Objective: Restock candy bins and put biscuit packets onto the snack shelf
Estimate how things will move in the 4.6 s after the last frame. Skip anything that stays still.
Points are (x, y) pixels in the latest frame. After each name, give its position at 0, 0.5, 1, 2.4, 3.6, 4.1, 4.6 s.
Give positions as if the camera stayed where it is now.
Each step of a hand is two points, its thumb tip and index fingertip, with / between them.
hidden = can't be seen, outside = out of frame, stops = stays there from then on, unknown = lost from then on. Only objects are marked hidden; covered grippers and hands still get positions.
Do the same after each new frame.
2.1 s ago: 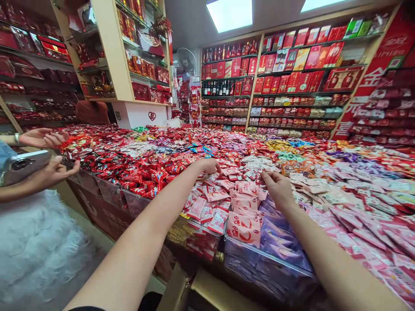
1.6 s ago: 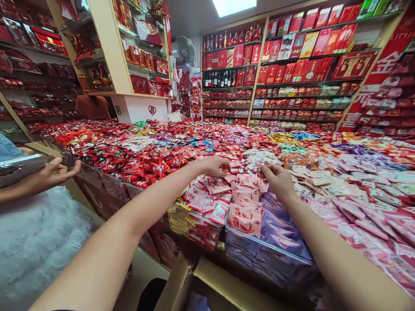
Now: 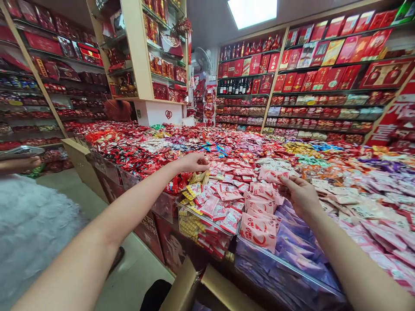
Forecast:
pink snack packet: (275, 176) (273, 178) (271, 181) (270, 180) (266, 193) (266, 191) (265, 195)
left hand: (209, 170)/(207, 168) (211, 177)/(213, 173) (230, 178)/(226, 176) (251, 195)/(256, 194) (260, 182)/(258, 186) (268, 186)/(262, 184) (267, 189)/(264, 181)
right hand: (278, 177)/(283, 181) (278, 179)/(283, 182) (276, 179)/(283, 182) (273, 184)/(273, 176) (279, 187)/(280, 192) (281, 192)/(270, 186) (276, 189)/(276, 189)

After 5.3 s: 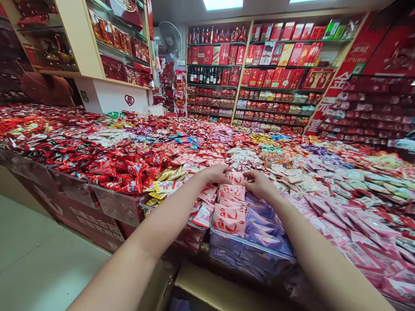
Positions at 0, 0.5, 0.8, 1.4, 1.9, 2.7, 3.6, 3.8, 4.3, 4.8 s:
pink snack packet: hidden hidden hidden hidden hidden hidden (211, 186) (212, 175) (240, 163) (231, 177)
left hand: (231, 185)/(234, 175) (233, 169)/(230, 177) (233, 169)/(230, 177) (235, 168)/(231, 176) (229, 167)/(227, 172) (222, 154)/(222, 152) (210, 195)/(212, 180) (213, 182)/(210, 178) (239, 169)/(237, 164) (224, 172)/(230, 169)
right hand: (243, 184)/(241, 176) (253, 183)/(246, 176) (254, 183)/(248, 177) (251, 182)/(245, 179) (238, 177)/(239, 174) (241, 175)/(242, 179) (243, 170)/(242, 175) (241, 170)/(240, 174) (244, 165)/(242, 167) (237, 176)/(233, 176)

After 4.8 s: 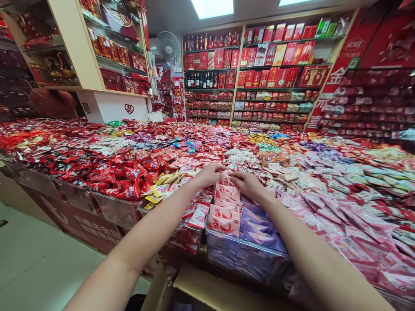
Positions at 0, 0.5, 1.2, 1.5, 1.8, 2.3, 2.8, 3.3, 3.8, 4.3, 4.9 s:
pink snack packet: hidden hidden hidden (192, 147) (228, 152) (233, 165) (236, 160) (234, 169) (233, 174) (230, 175) (232, 171)
left hand: (219, 174)/(226, 170) (215, 170)/(218, 167) (197, 160)/(195, 160) (197, 147)/(194, 148) (231, 149)/(223, 155) (238, 153)/(232, 149) (239, 167)/(237, 156) (228, 170)/(227, 164) (224, 176)/(230, 170) (225, 174)/(226, 179) (224, 172)/(228, 170)
right hand: (232, 177)/(228, 177) (239, 173)/(241, 180) (240, 171)/(241, 178) (240, 172)/(241, 178) (234, 166)/(232, 162) (234, 165)/(231, 172) (240, 162)/(242, 161) (239, 169)/(246, 168) (238, 176)/(240, 172) (236, 176)/(236, 180) (240, 176)/(243, 169)

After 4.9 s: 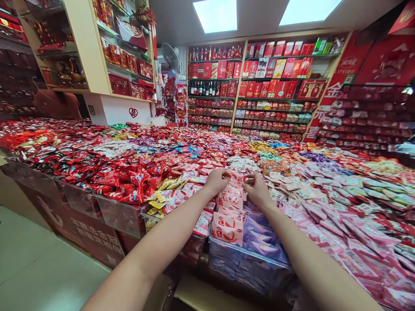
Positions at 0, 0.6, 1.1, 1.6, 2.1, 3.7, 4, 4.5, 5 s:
pink snack packet: (235, 178) (236, 168) (240, 174) (239, 177) (242, 177) (234, 181) hidden hidden hidden
pink snack packet: hidden hidden hidden hidden hidden (186, 153) (233, 163) (246, 165) (234, 177)
left hand: (228, 179)/(231, 177) (237, 169)/(234, 161) (231, 176)/(232, 172) (227, 184)/(227, 186) (228, 183)/(229, 183) (191, 143)/(191, 143) (234, 163)/(231, 156) (243, 169)/(241, 163) (226, 170)/(236, 163)
right hand: (243, 183)/(246, 177) (239, 177)/(239, 176) (247, 172)/(250, 174) (244, 176)/(250, 180) (251, 179)/(251, 173) (252, 175)/(248, 175) (245, 169)/(244, 167) (248, 169)/(247, 170) (240, 177)/(242, 170)

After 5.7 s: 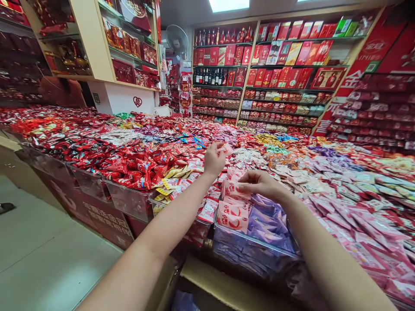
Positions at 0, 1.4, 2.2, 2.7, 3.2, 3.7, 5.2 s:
pink snack packet: (225, 149) (247, 159) (242, 168) (246, 172) (243, 171) (248, 168) (248, 165)
left hand: (220, 151)/(223, 143) (244, 159)/(243, 149) (227, 164)/(231, 160) (230, 175)/(233, 173) (232, 173)/(235, 164) (230, 167)/(235, 161) (204, 131)/(197, 135)
right hand: (239, 186)/(240, 183) (247, 169)/(254, 159) (249, 167)/(250, 166) (253, 171)/(255, 171) (249, 171)/(253, 171) (254, 168)/(257, 167) (254, 164)/(255, 165)

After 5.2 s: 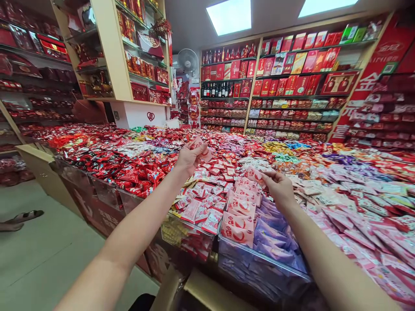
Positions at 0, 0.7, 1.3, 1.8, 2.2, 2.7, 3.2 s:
pink snack packet: (255, 175) (253, 178) (251, 179) (248, 181) (249, 180) (251, 180) (252, 184)
pink snack packet: (201, 150) (222, 193) (229, 198) (229, 202) hidden hidden hidden
left hand: (209, 143)/(203, 146) (232, 195)/(225, 194) (234, 211)/(235, 207) (236, 206)/(236, 207) (217, 228)/(221, 220) (229, 191)/(233, 178) (244, 184)/(248, 173)
right hand: (260, 174)/(262, 175) (259, 177)/(262, 177) (257, 177)/(259, 177) (255, 180)/(256, 179) (256, 179)/(257, 179) (258, 178)/(260, 178) (254, 182)/(257, 180)

